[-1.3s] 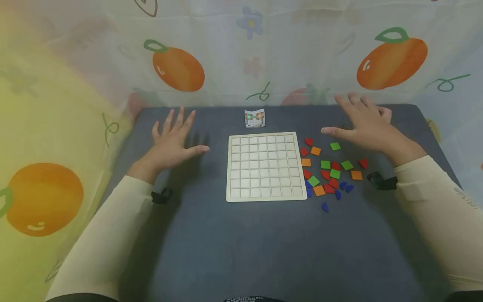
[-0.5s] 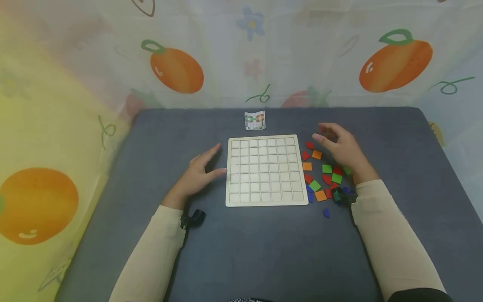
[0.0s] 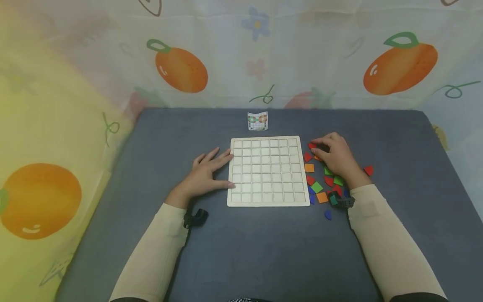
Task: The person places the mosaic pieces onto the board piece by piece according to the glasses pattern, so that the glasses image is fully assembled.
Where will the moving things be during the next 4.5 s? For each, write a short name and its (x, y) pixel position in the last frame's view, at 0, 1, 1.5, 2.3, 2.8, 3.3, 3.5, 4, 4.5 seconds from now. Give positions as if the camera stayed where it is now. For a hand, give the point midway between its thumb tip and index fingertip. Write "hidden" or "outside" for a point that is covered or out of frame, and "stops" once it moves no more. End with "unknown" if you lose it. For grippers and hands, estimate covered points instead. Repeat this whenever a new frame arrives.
red quarter-circle mosaic piece: (312, 146) (318, 139) (305, 142) (260, 141) (242, 148) (238, 152) stops
right hand: (307, 146) (311, 139) (298, 140) (257, 140) (239, 145) (235, 149) (235, 149) (234, 145) (238, 134)

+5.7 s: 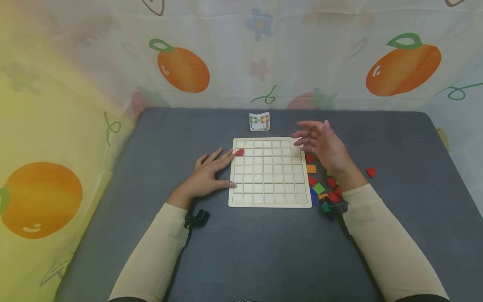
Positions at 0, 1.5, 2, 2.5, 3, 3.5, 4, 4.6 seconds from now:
green square mosaic piece: hidden (339, 153) (340, 152) (340, 152) (335, 146) (325, 142) (304, 145) (279, 143)
right hand: (303, 124) (332, 150) (332, 149) (332, 151) (329, 144) (321, 141) (300, 145) (275, 143)

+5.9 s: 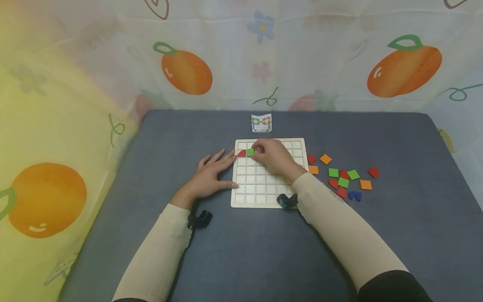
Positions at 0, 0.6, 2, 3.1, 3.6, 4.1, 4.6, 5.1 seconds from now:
right hand: (247, 152) (246, 153) (251, 142) (305, 124) (320, 129) (306, 153) (306, 160) (309, 152)

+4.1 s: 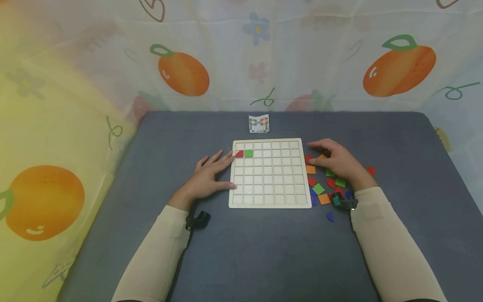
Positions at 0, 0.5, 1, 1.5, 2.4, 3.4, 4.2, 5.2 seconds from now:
red quarter-circle mosaic piece: (308, 158) (310, 157) (314, 152) (312, 147) (294, 142) (260, 152) (257, 154) (256, 155)
right hand: (303, 153) (303, 160) (306, 152) (305, 147) (289, 142) (256, 151) (253, 149) (250, 149)

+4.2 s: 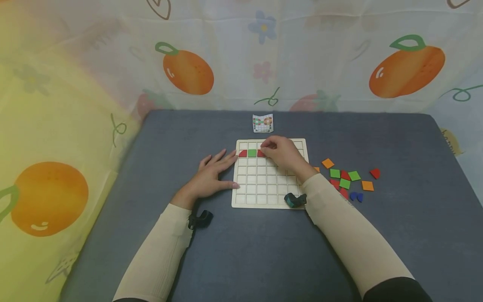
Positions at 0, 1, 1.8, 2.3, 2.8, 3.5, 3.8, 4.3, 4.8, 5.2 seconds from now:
right hand: (256, 149) (253, 148) (275, 135) (297, 133) (323, 135) (326, 154) (322, 161) (323, 165) (323, 163) (324, 159)

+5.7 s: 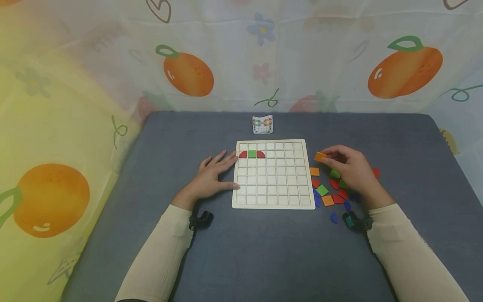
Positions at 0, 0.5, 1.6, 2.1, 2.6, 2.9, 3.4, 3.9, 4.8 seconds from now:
orange square mosaic piece: (320, 157) (312, 156) (254, 164) (245, 162) stops
right hand: (316, 156) (308, 156) (251, 162) (242, 160) (240, 158) (240, 157) (237, 156) (240, 151) (263, 147)

